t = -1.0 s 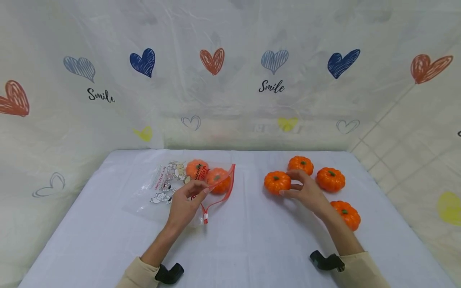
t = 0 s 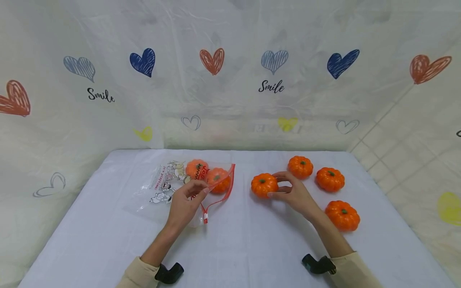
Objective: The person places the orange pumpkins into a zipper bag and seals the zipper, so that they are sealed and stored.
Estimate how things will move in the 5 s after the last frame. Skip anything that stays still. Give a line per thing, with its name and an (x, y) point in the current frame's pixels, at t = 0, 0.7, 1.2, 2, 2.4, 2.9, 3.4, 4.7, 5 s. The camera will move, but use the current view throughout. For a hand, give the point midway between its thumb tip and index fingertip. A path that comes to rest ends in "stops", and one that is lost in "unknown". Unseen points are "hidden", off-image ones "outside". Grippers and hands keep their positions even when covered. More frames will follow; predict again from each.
small orange pumpkin: (264, 186) (253, 187) (247, 187) (239, 191) (237, 190) (235, 188) (234, 187) (229, 185) (227, 185)
right hand: (277, 185) (267, 186) (260, 187) (252, 191) (250, 190) (248, 188) (246, 186) (242, 186) (241, 185)

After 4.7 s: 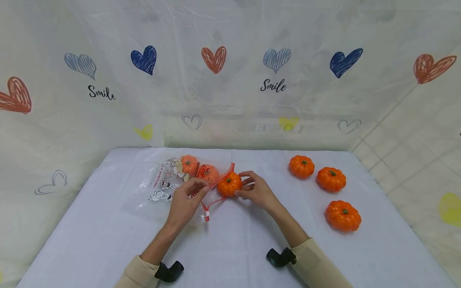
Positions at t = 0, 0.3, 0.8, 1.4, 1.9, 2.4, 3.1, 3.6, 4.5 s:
small orange pumpkin: (229, 184) (227, 184) (226, 183) (223, 182) stops
right hand: (243, 185) (241, 184) (241, 185) (238, 185) (237, 183) (237, 182) (246, 179) (255, 177) (270, 175)

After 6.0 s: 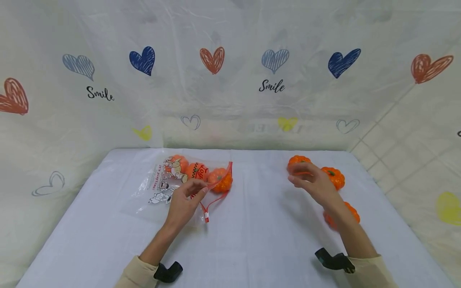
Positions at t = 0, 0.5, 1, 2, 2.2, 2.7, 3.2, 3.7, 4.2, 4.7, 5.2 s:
small orange pumpkin: (343, 215) (343, 215) (343, 215) (343, 215) (343, 215) (341, 220) (331, 217) (316, 214) (298, 209) (288, 205) (274, 205)
right hand: (297, 172) (308, 175) (320, 178) (345, 195) (348, 200) (351, 215) (343, 213) (329, 212) (309, 206) (301, 201) (286, 202)

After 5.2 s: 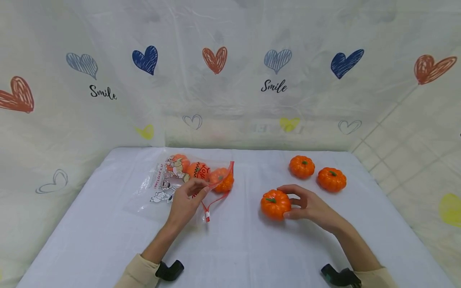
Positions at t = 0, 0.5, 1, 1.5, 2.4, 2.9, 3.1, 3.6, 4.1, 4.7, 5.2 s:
small orange pumpkin: (276, 205) (258, 199) (249, 189) (232, 192) (221, 203) (220, 198) (216, 197) (212, 197) (209, 196) stops
right hand: (287, 202) (271, 196) (261, 188) (244, 191) (233, 200) (230, 196) (229, 199) (224, 198) (221, 198) (223, 197) (247, 185)

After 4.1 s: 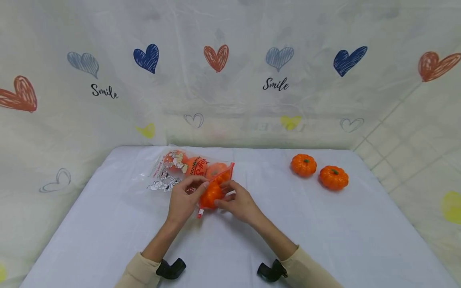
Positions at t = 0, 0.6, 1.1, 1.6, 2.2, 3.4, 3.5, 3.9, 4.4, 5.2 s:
small orange pumpkin: (303, 165) (303, 165) (303, 165) (303, 165) (303, 165) (304, 165) (304, 165) (304, 165) (295, 171) (290, 174)
right hand: (222, 196) (225, 196) (248, 183) (274, 172) (295, 167) (310, 163) (310, 163) (308, 165) (303, 170) (299, 174)

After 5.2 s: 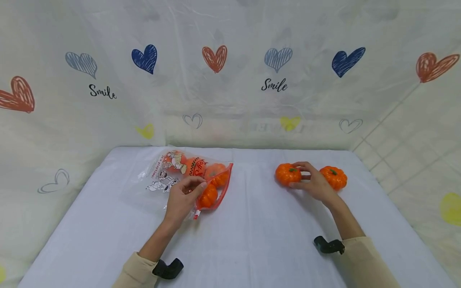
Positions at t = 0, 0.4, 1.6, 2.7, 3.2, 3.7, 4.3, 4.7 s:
small orange pumpkin: (288, 174) (282, 178) (269, 181) (246, 189) (234, 196) (229, 200) (223, 200) (219, 199)
right hand: (298, 175) (293, 178) (280, 179) (258, 188) (245, 195) (240, 199) (234, 199) (232, 197)

